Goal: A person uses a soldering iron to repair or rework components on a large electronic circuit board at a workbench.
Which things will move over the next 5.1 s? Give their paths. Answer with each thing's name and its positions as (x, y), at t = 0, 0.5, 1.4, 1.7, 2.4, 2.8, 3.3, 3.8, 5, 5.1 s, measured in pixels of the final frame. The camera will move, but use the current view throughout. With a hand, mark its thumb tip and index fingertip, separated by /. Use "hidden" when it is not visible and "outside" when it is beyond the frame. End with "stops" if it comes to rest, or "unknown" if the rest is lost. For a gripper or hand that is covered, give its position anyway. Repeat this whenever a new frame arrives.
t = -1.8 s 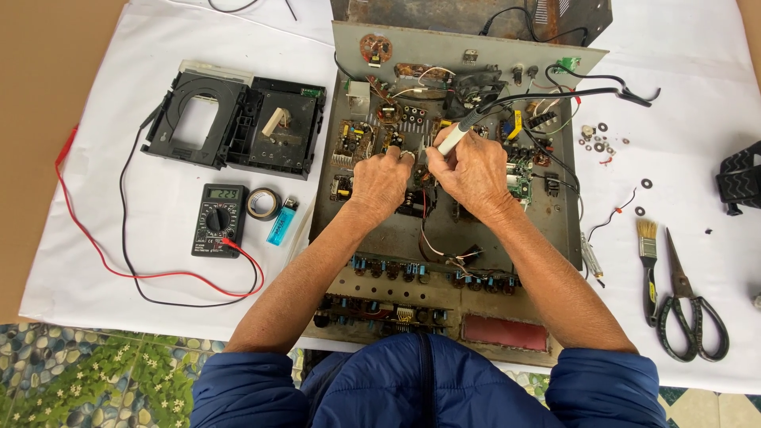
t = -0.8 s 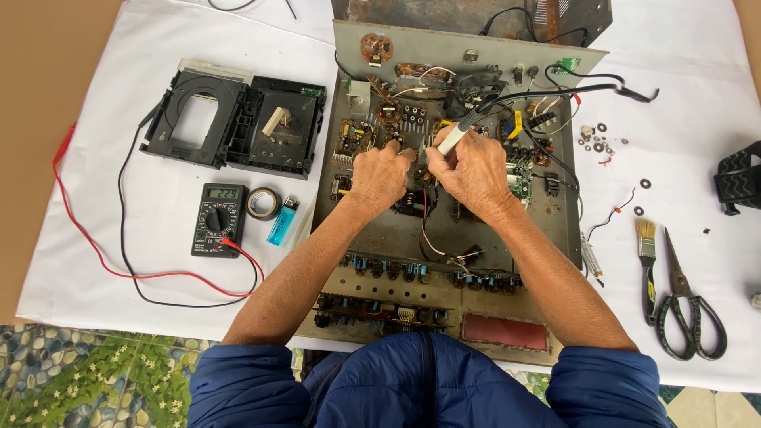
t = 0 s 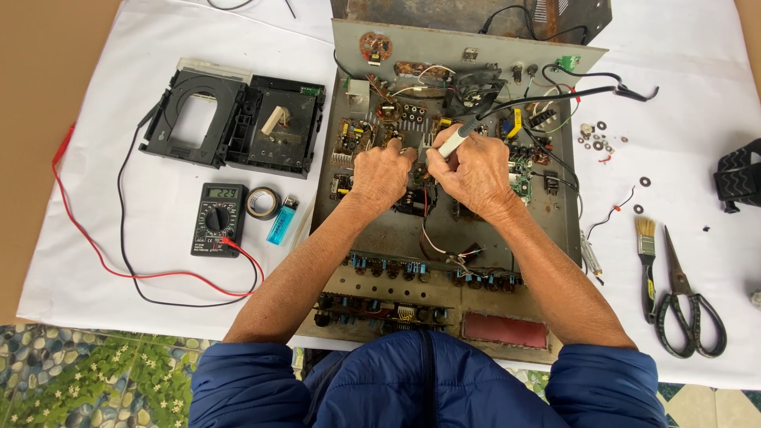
left hand: (398, 175)/(408, 159) (397, 174)/(408, 158) (393, 172)/(399, 157) (392, 174)/(398, 157) (398, 183)/(404, 174) (400, 182)/(404, 167) stops

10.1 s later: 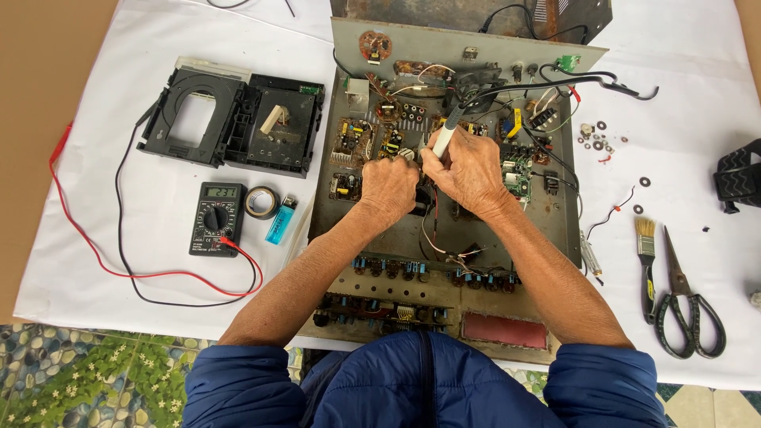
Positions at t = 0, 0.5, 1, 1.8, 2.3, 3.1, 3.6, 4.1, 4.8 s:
white and grey soldering iron: (441, 143) (442, 140) (443, 138) (455, 142) (448, 146) (448, 145) (452, 142) (454, 141) (432, 179)
left hand: (407, 186)/(406, 176) (407, 187)/(406, 177) (395, 185)/(394, 182) (388, 176)/(394, 170) (396, 169)/(397, 174) (393, 176)/(397, 178) (377, 178)/(380, 173) (355, 181)/(357, 175) (356, 194)/(359, 191)
right hand: (425, 145)/(432, 145) (423, 146)/(432, 144) (423, 145)/(433, 143) (433, 146)/(435, 146) (425, 152)/(430, 149) (424, 152)/(430, 148) (424, 150)/(429, 149) (419, 152)/(419, 149) (395, 199)/(402, 189)

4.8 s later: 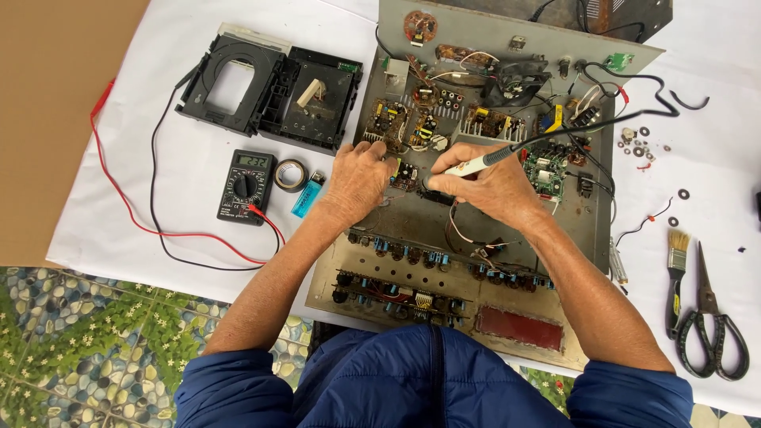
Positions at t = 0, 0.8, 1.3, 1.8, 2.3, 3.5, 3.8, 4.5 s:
left hand: (384, 177)/(387, 174) (382, 167)/(387, 170) (387, 176)/(388, 175) (380, 179)/(385, 175) (378, 185)/(384, 177) (379, 195)/(384, 178) (381, 194)/(386, 177) (386, 184)/(391, 177)
right hand: (427, 184)/(435, 175) (439, 175)/(440, 163) (443, 170)/(446, 161) (438, 175)/(444, 163) (433, 178)/(438, 165) (438, 174)/(442, 162) (436, 174)/(438, 162) (434, 175)/(436, 165)

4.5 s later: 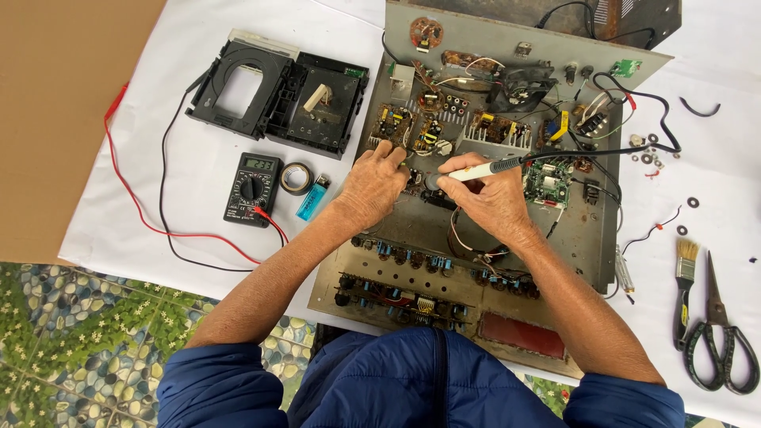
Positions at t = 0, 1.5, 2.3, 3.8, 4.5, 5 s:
white and grey soldering iron: (472, 172) (493, 153) (498, 150) stops
left hand: (391, 187)/(396, 180) (411, 171)/(407, 177) (412, 175)/(411, 179) (425, 174)/(423, 180) (426, 174)/(422, 179) (418, 172)/(417, 175)
right hand: (438, 179)/(441, 169) (464, 157)/(464, 154) (468, 153)/(468, 154) stops

